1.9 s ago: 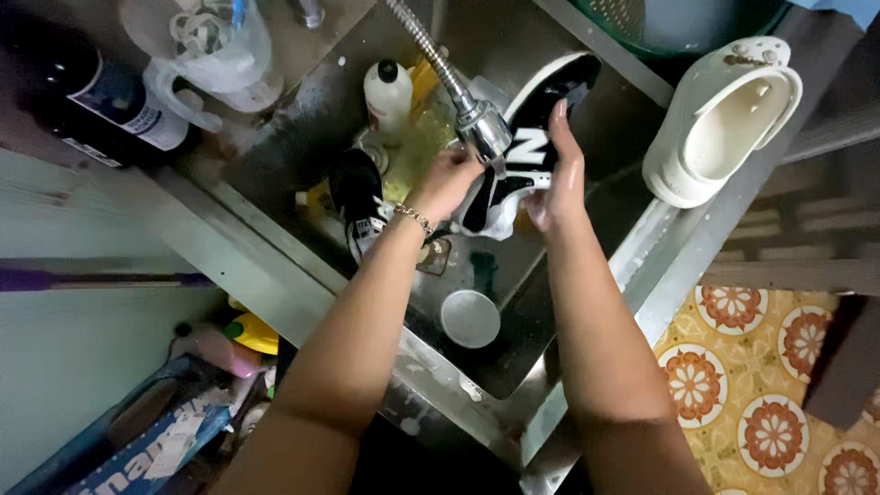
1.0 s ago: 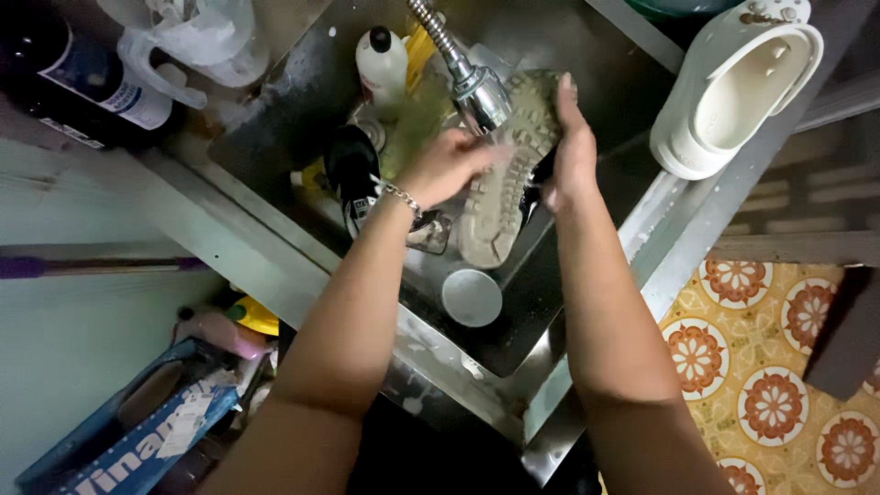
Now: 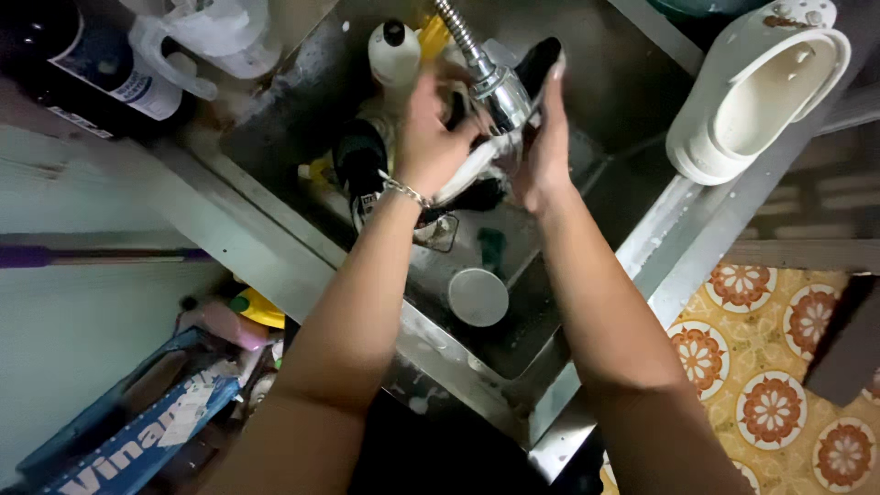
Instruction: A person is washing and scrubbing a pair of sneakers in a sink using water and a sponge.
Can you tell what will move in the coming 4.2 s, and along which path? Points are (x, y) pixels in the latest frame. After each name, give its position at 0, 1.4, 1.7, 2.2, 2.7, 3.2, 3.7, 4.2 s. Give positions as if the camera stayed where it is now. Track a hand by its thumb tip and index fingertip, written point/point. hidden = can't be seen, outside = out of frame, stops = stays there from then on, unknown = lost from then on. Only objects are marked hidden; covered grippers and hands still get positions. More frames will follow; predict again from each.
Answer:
black sneaker with white N logo: (498, 135) (566, 143) (550, 145) (558, 146) (556, 144) (550, 136) (544, 159) (512, 203)
left hand: (492, 116)/(468, 71) (581, 159)/(520, 175) (565, 160)/(510, 182) (560, 196)/(534, 174) (573, 156)/(531, 179) (512, 131)/(507, 152) (517, 173)/(530, 145) (485, 115)/(494, 110)
right hand: (556, 74)/(487, 81) (601, 117)/(591, 117) (586, 112)/(568, 113) (604, 115)/(561, 137) (598, 108)/(563, 132) (581, 100)/(576, 98) (627, 106)/(550, 109) (555, 143)/(505, 155)

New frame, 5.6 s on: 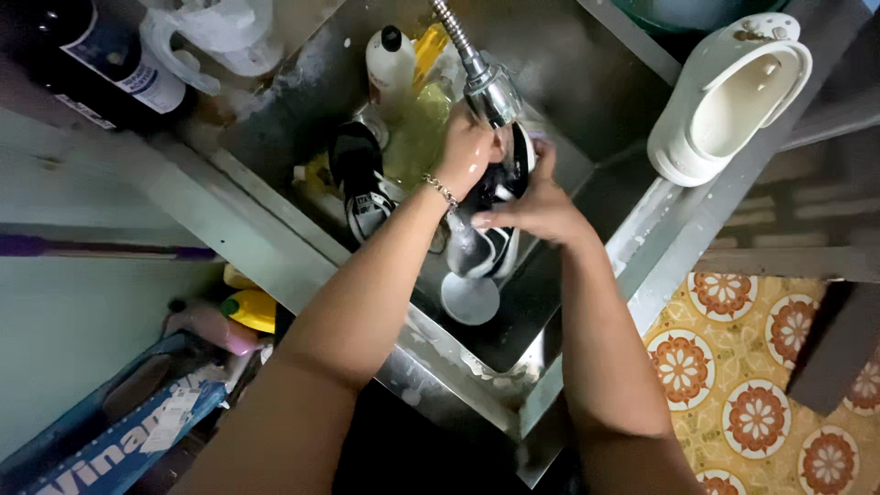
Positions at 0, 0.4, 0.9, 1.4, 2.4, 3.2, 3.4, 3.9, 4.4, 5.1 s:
black sneaker with white N logo: (495, 195) (494, 187) (505, 184) (499, 166) (496, 199) (537, 154) (556, 147) (561, 133) (559, 145) (499, 189)
left hand: (505, 113)/(507, 131) (534, 114)/(520, 162) (525, 161)/(509, 176) (506, 180)/(483, 123) (474, 221)/(466, 131) (500, 182)/(511, 124) (509, 169)/(511, 158) (496, 140)/(492, 148) (515, 145)/(509, 142) (507, 124)/(479, 142)
right hand: (459, 214)/(523, 142) (474, 191)/(534, 135) (510, 176)/(530, 134) (517, 172)/(519, 133) (489, 189)/(530, 162) (542, 154)/(575, 134) (559, 143)/(598, 128) (576, 132)/(617, 122) (563, 151)/(622, 133) (499, 171)/(511, 146)

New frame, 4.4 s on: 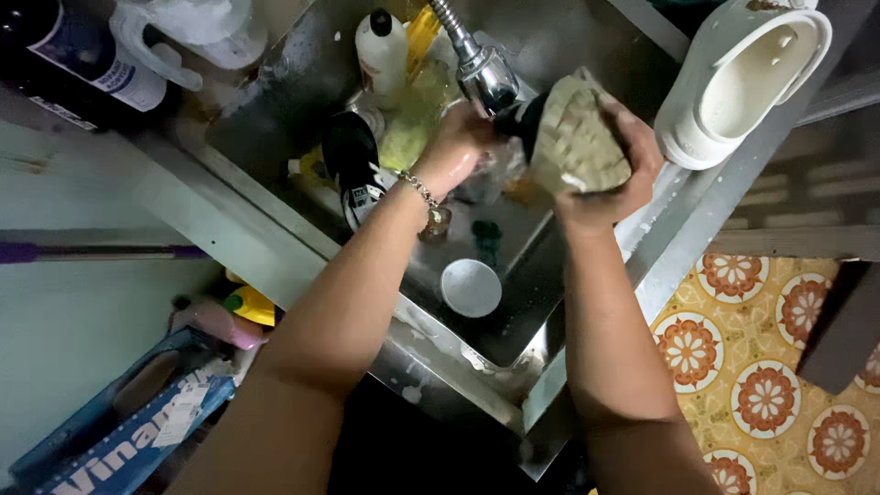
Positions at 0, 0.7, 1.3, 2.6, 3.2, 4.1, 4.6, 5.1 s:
black sneaker with white N logo: (557, 135) (495, 181) (495, 181) (508, 146) stops
left hand: (511, 135)/(506, 131) (502, 113)/(474, 133) (521, 134)/(499, 111) (496, 163)/(485, 135) (477, 170)/(486, 133) (481, 184)/(483, 160) (496, 172)/(484, 155) (484, 147)/(487, 126)
right hand: (559, 142)/(622, 122) (494, 164)/(508, 136) (493, 163)/(517, 129) (503, 135)/(534, 115) (498, 139)/(532, 117) (496, 137)/(535, 110) (506, 147)/(536, 118) (494, 153)/(545, 117)

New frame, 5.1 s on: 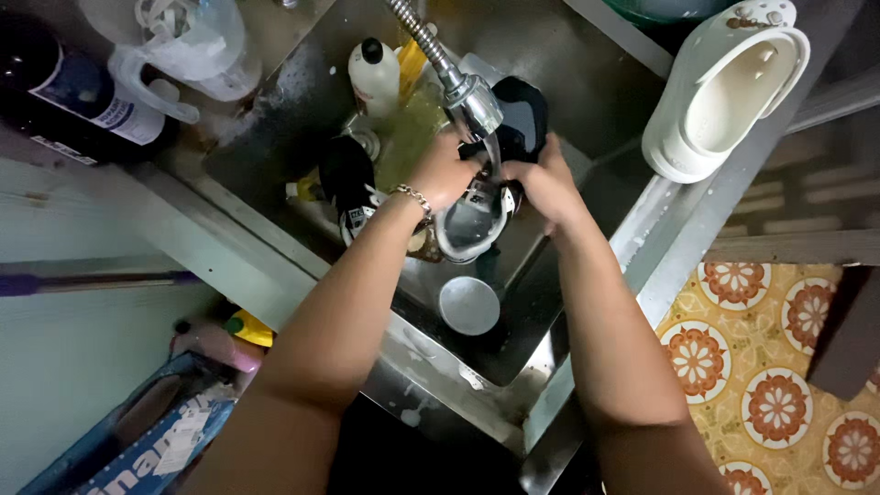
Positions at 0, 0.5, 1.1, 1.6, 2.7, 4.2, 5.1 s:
black sneaker with white N logo: (492, 168) (494, 166) (499, 160) (525, 146) (546, 130) (553, 213) (587, 195)
left hand: (474, 165)/(477, 145) (468, 181)/(484, 151) (465, 185)/(483, 161) (484, 172)/(494, 153) (469, 130)/(450, 151) (517, 142)/(515, 132) (300, 83)/(289, 95)
right hand: (483, 172)/(534, 134) (482, 167)/(531, 133) (493, 151)/(539, 122) (520, 127)/(559, 115) (552, 121)/(592, 99) (587, 283)/(562, 238) (574, 270)/(601, 240)

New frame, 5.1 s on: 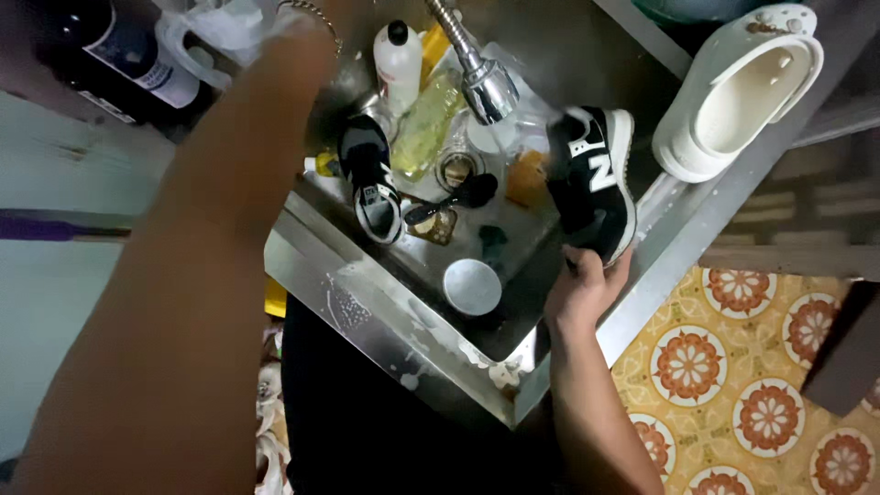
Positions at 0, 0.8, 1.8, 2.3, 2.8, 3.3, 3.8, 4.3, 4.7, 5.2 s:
black sneaker with white N logo: (591, 182) (389, 242) (431, 402) (431, 424) (449, 425) (448, 425) (449, 424) (442, 428) (458, 404) (463, 393)
yellow scrub brush: hidden hidden hidden (504, 268) (443, 340) (459, 328) (482, 319) (542, 280) (473, 312) (479, 313)
left hand: (323, 55)/(311, 67) (353, 163)/(357, 140) (438, 318)/(460, 288) (436, 346)/(454, 318) (441, 327)/(448, 318) (434, 320)/(442, 331) (441, 331)/(457, 312) (422, 316)/(460, 305) (457, 288)/(474, 303) (462, 294)/(473, 290)
right hand: (572, 254)/(601, 226) (474, 169)/(426, 205) (445, 309)/(456, 287) (492, 283)/(503, 260) (429, 334)/(449, 316) (462, 315)/(470, 311) (476, 309)/(490, 303) (570, 268)/(554, 272) (465, 303)/(485, 292) (472, 300)/(488, 293)

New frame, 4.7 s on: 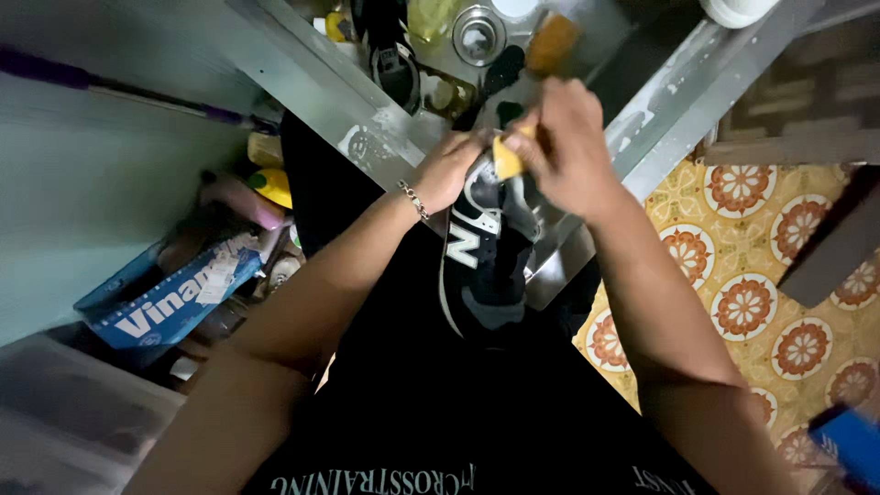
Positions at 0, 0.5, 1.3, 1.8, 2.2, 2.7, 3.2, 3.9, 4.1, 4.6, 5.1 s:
yellow scrub brush: (513, 150) (517, 155) (516, 155) (515, 158) (572, 91) hidden hidden (579, 117) (512, 155) (576, 131) (501, 184)
left hand: (490, 141)/(503, 161) (487, 161)/(497, 159) (496, 157)/(503, 158) (493, 160)/(497, 173) (481, 134)/(501, 157) (496, 177)/(509, 146) (495, 169)/(512, 162) (489, 168)/(512, 167) (481, 173)/(483, 187) (497, 162)/(497, 184) (487, 165)/(505, 163)
right hand: (509, 136)/(524, 133) (512, 140)/(526, 136) (506, 146)/(519, 139) (513, 142)/(518, 143) (592, 70)/(595, 87) (482, 174)/(498, 139) (488, 159)/(484, 141) (580, 143)/(582, 127) (529, 175)/(520, 171) (593, 161)/(588, 155) (515, 201)/(504, 198)

